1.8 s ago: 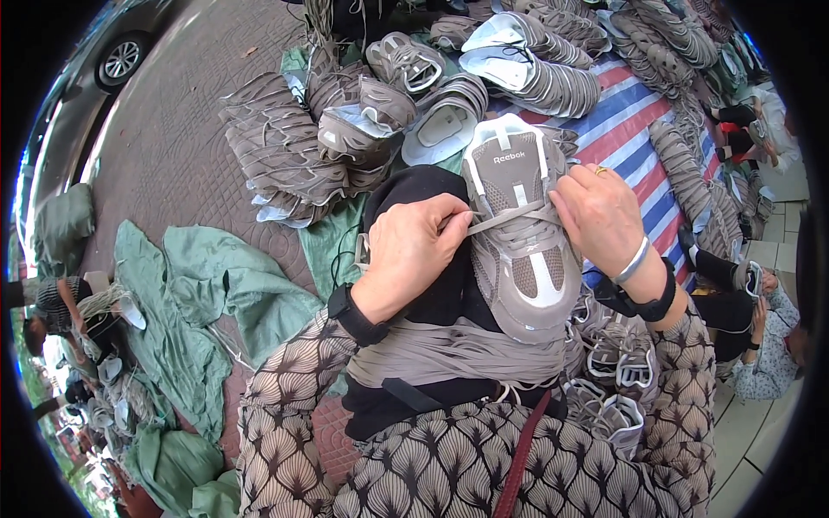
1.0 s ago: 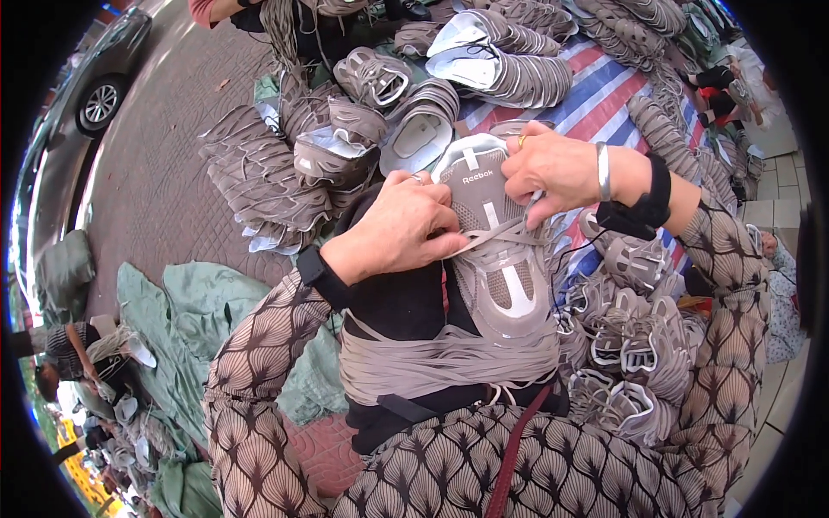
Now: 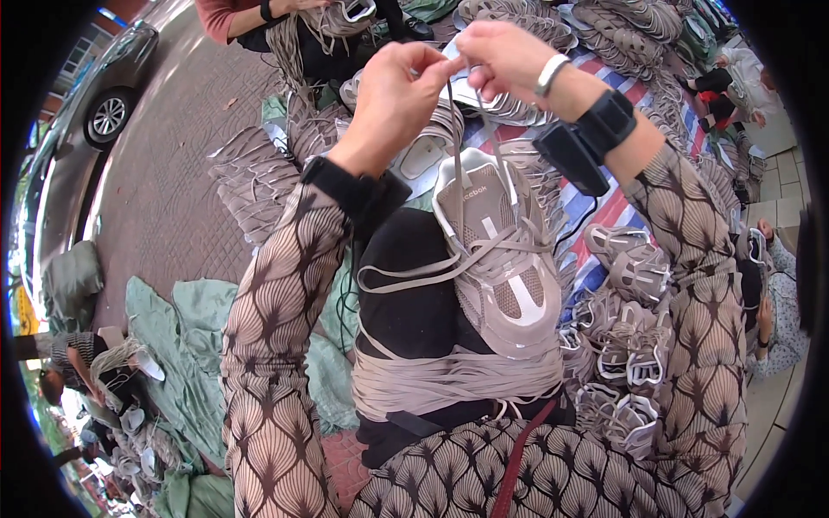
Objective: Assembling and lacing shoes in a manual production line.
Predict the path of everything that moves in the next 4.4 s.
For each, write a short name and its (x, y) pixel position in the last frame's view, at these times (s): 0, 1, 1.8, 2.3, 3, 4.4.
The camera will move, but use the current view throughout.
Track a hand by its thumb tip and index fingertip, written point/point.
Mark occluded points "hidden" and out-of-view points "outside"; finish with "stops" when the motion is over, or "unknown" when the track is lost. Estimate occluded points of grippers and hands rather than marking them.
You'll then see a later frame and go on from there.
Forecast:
flat grey shoelace: (482, 240) (491, 242) (496, 241) (500, 245) (493, 244) (509, 224)
left hand: (449, 72)/(435, 77) (461, 136)/(451, 129) (460, 238)/(458, 229) (468, 261)/(471, 248) (461, 252)/(456, 237) (504, 240)/(507, 231)
right hand: (447, 48)/(447, 64) (469, 34)/(469, 61) (482, 61)/(476, 87) (490, 58)/(477, 82) (494, 55)/(479, 80) (509, 45)/(488, 61)

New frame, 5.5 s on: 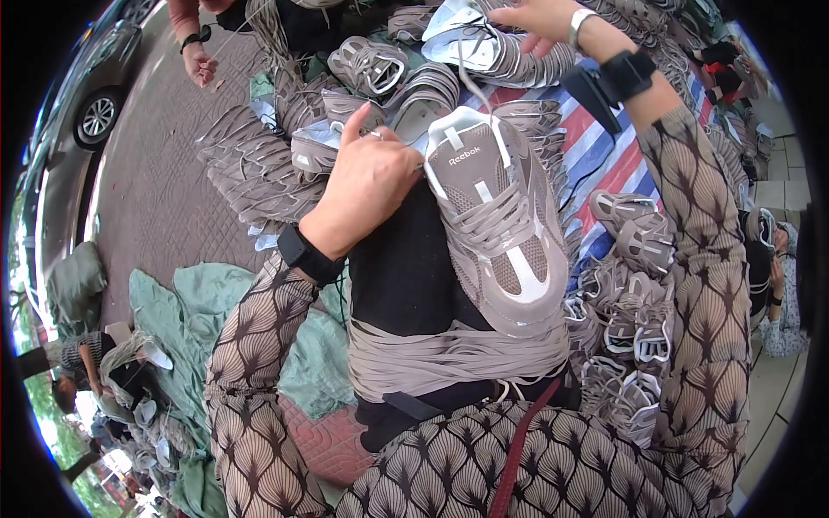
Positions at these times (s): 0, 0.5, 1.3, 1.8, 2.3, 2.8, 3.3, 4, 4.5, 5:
flat grey shoelace: (492, 214) (491, 217) (495, 203) (491, 217) (491, 212) (484, 221) (488, 216) (477, 214) (478, 215) (477, 204)
left hand: (406, 179)/(415, 165) (438, 197)/(443, 189) (474, 179)/(475, 173) (549, 88)/(541, 107) (429, 208)/(419, 225) (472, 127)/(455, 95) (470, 182)/(467, 180) (444, 200)/(437, 200) (468, 191)/(459, 199) (421, 147)/(414, 137)
right hand: (488, 10)/(494, 23) (493, 193)/(487, 186) (658, 29)/(642, 23) (618, 125)/(610, 126) (537, 187)/(547, 216) (457, 171)/(485, 197) (478, 169)/(497, 195) (515, 187)/(485, 195) (502, 191)/(485, 186) (532, 172)/(528, 171)

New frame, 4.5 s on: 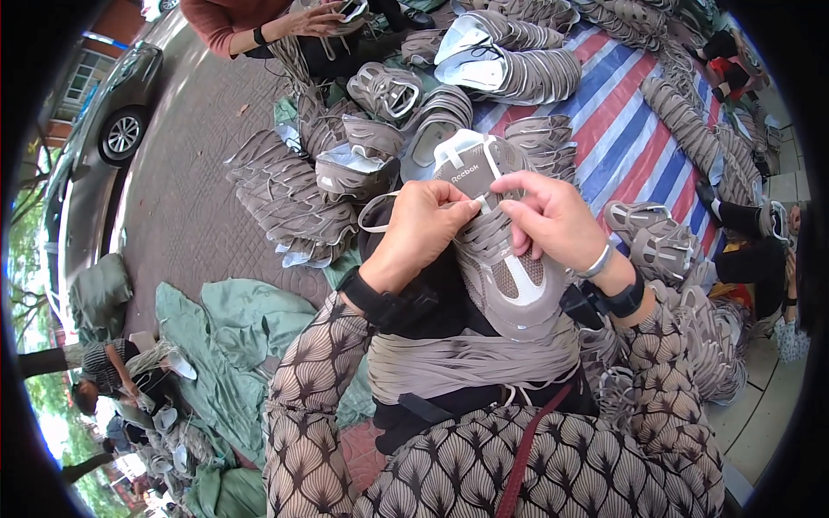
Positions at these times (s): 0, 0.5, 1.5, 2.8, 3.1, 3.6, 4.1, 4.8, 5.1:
flat grey shoelace: (486, 228) (484, 218) (482, 215) (515, 208) (506, 215) (496, 227) (498, 226) (489, 224) (492, 215)
left hand: (476, 206)/(468, 214) (429, 167)/(423, 158) (321, 236)/(308, 256) (529, 231)/(510, 235) (514, 245)/(497, 243) (472, 214)/(461, 208) (475, 210)/(463, 204) (455, 213)/(448, 205) (262, 282)/(259, 279)
right hand: (504, 203)/(491, 201) (534, 185)/(531, 184) (641, 202)/(637, 195) (539, 203)/(528, 194) (520, 231)/(517, 234) (508, 195)/(512, 192) (498, 196)/(501, 192) (513, 187)/(510, 162) (564, 205)/(568, 189)

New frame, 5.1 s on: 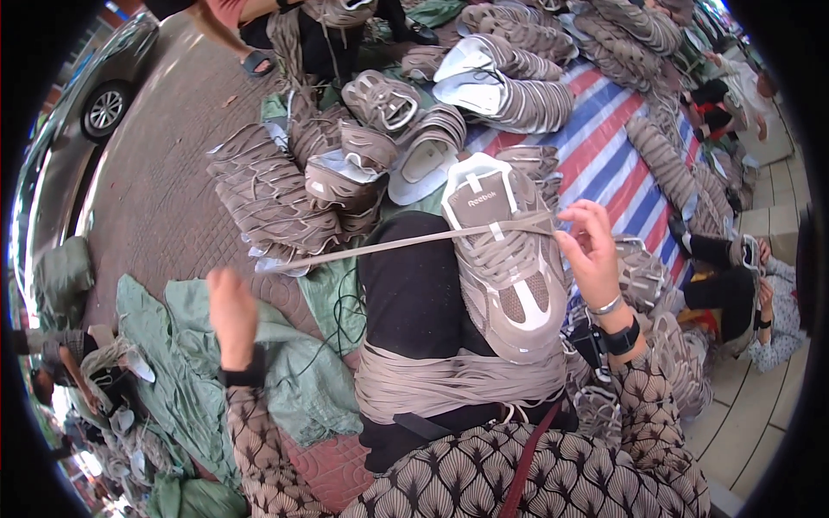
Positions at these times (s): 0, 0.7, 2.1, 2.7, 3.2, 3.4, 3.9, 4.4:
flat grey shoelace: (495, 241) (496, 244) (503, 256) (508, 257) (508, 270) (507, 267) (494, 253) (489, 246)
left hand: (240, 289)/(238, 286) (195, 352)/(196, 343) (453, 259)/(448, 264) (469, 254)/(460, 251) (456, 272)/(461, 259) (468, 261)/(459, 253) (474, 90)/(461, 89) (429, 5)/(440, 16)
right hand: (562, 236)/(567, 221) (639, 219)/(633, 206) (549, 219)/(526, 202) (550, 225)/(538, 207) (559, 251)/(551, 225) (544, 255)/(548, 235) (466, 72)/(460, 85) (487, 40)/(470, 58)

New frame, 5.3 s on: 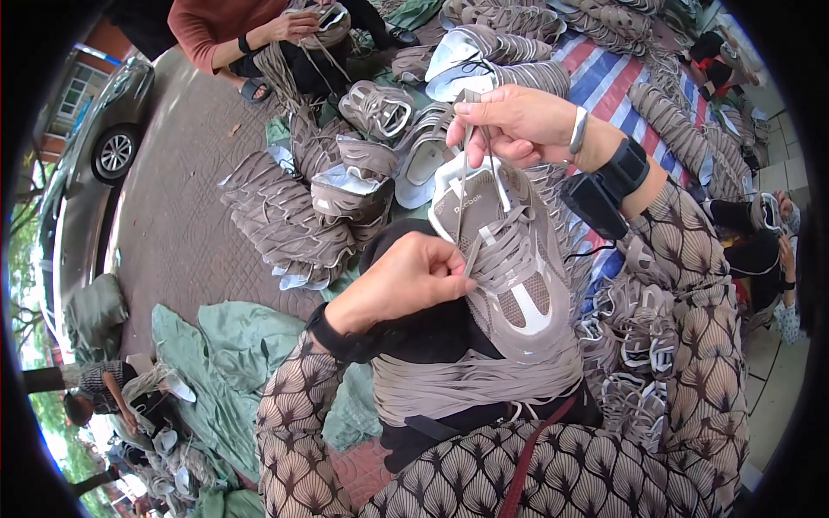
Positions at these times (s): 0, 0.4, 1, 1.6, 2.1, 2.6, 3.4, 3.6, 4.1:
grey Reebok shoe upper: (501, 256) (498, 258) (491, 262) (502, 259) (509, 253) (509, 251) (514, 252) (520, 249) (520, 247)
flat grey shoelace: (492, 241) (497, 220) (488, 206) (490, 231) (478, 239) (489, 243) (496, 245) stops
left hand: (470, 287)/(452, 287) (500, 232)/(479, 225) (498, 233)/(491, 214) (478, 140)/(494, 161) (398, 78)/(464, 83) (211, 308)/(211, 284) (431, 250)/(435, 244) (440, 253)/(437, 254) (450, 239)/(440, 240)
right hand: (459, 111)/(456, 145) (460, 107)/(453, 137) (462, 104)/(456, 137) (452, 35)/(446, 64) (461, 204)/(449, 217) (726, 174)/(721, 164) (538, 199)/(493, 176) (538, 194)/(504, 179) (527, 189)/(505, 177)

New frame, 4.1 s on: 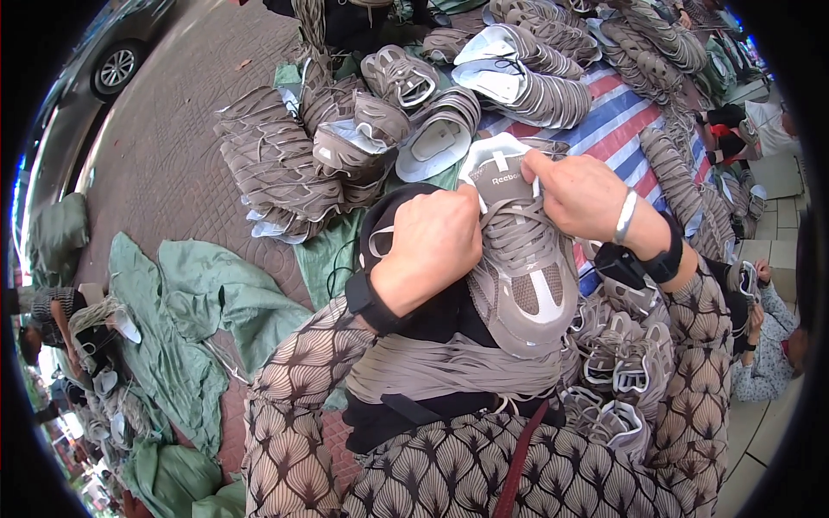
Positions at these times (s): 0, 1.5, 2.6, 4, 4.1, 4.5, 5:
flat grey shoelace: (513, 233) (506, 235) (514, 220) (504, 214) (503, 217) (490, 203) (492, 223)
left hand: (468, 216)/(456, 215) (475, 52)/(476, 57) (369, 171)/(387, 175) (376, 132)/(375, 143) (349, 122)/(356, 134) (247, 158)/(263, 150) (418, 182)/(418, 189)
right hand: (554, 189)/(536, 171) (507, 61)/(499, 62) (604, 132)/(581, 109) (558, 166)/(540, 168) (548, 173)/(538, 176) (510, 187)/(504, 177) (523, 240)/(522, 223)

